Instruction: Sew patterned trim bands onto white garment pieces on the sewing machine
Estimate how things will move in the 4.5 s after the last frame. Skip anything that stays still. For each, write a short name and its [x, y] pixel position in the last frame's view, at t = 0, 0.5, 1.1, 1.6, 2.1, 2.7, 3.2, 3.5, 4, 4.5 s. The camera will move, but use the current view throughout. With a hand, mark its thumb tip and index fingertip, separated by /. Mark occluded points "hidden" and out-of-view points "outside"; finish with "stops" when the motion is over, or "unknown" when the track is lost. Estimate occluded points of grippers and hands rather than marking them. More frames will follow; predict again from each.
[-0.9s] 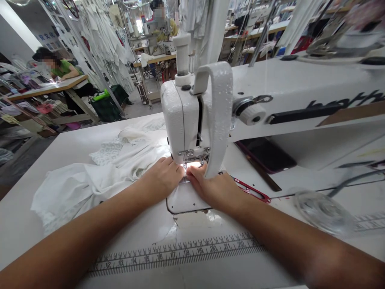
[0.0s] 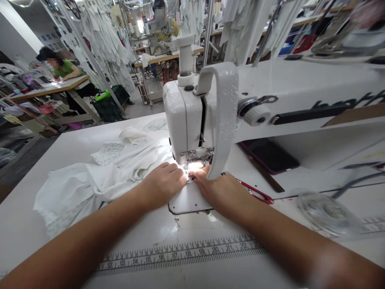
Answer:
white garment with patterned trim: [111, 173] [110, 174] [111, 174] [112, 173] [112, 173] [109, 174] [117, 178] [119, 176] [118, 177] [115, 190]
left hand: [185, 179]/[183, 182] [182, 184]/[187, 183] [180, 181]/[183, 182] [179, 176]/[184, 173] [180, 175]/[183, 172] [160, 184]/[170, 180] [172, 202]/[174, 201] [172, 182]/[175, 190] [178, 177]/[181, 182] [180, 185]/[184, 193]
right hand: [201, 178]/[196, 179] [211, 183]/[197, 182] [206, 179]/[198, 177] [205, 176]/[203, 182] [202, 175]/[202, 183] [208, 184]/[200, 185] [203, 187]/[186, 179] [194, 192]/[181, 187] [193, 190]/[186, 191] [198, 190]/[189, 191]

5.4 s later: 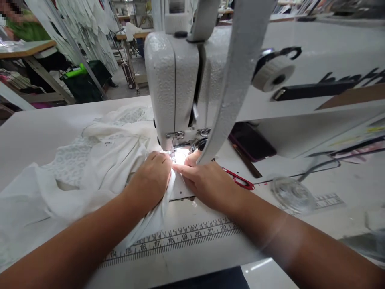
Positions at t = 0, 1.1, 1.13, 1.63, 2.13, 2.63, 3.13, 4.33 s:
white garment with patterned trim: [96, 178] [109, 245] [111, 242] [81, 197] [64, 265] [87, 239] [58, 271] [56, 285]
left hand: [167, 165]/[170, 172] [142, 203]/[145, 182] [141, 196]/[144, 171] [78, 253]/[93, 220] unknown
right hand: [186, 173]/[176, 173] outside outside outside outside outside outside unknown

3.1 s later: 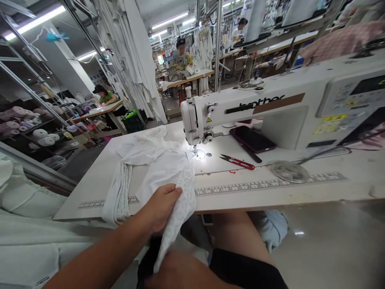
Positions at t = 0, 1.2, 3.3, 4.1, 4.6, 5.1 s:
left hand: [186, 185]/[180, 196] [198, 245]/[190, 216] [191, 154]/[186, 158] [203, 184]/[205, 172] [206, 190]/[209, 181] [203, 184]/[207, 176]
right hand: [159, 287]/outside [187, 244]/[190, 245] unknown

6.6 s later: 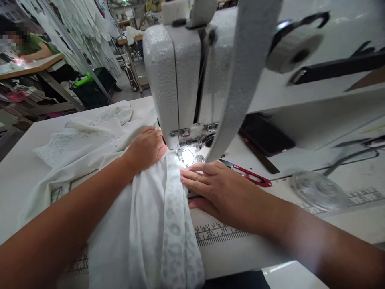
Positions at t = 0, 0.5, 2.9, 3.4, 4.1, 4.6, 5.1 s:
white garment with patterned trim: [120, 193] [113, 214] [112, 218] [109, 216] [112, 214] [111, 207] [105, 205]
left hand: [163, 145]/[162, 149] outside [169, 160]/[165, 167] [167, 166]/[164, 170] [167, 159]/[161, 166] [171, 171]/[168, 173] [190, 218]/[191, 206]
right hand: [186, 202]/[178, 181] outside unknown

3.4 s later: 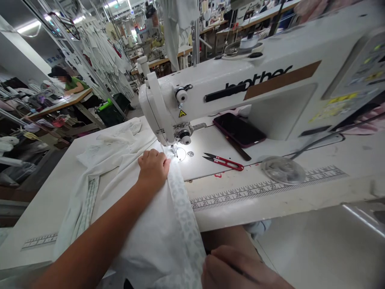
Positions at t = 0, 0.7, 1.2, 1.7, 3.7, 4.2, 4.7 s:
white garment with patterned trim: [126, 193] [128, 189] [128, 182] [125, 181] [126, 176] [126, 176] [121, 167]
left hand: [166, 160]/[164, 164] [167, 156]/[163, 161] [168, 163]/[166, 164] [180, 192]/[181, 185] [142, 194]/[142, 204] [143, 195]/[142, 204] [136, 181]/[144, 181]

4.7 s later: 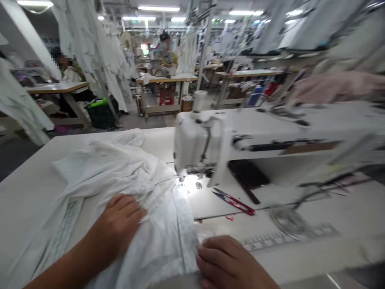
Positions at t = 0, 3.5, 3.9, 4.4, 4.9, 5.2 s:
white garment with patterned trim: [123, 193] [85, 229] [76, 232] [82, 227] [84, 222] [85, 221]
red thread snips: [235, 202] [232, 201] [176, 256] [176, 216] [182, 209] [170, 216]
left hand: [139, 214]/[148, 214] [116, 276]/[127, 271] [128, 268]/[136, 265] [130, 271]/[138, 271] [131, 271]/[140, 269] [132, 270]/[143, 267]
right hand: [205, 279]/[197, 266] [247, 206]/[228, 197] [189, 248]/[168, 232] [190, 215]/[175, 204] [200, 209]/[182, 199] [188, 214]/[169, 203]

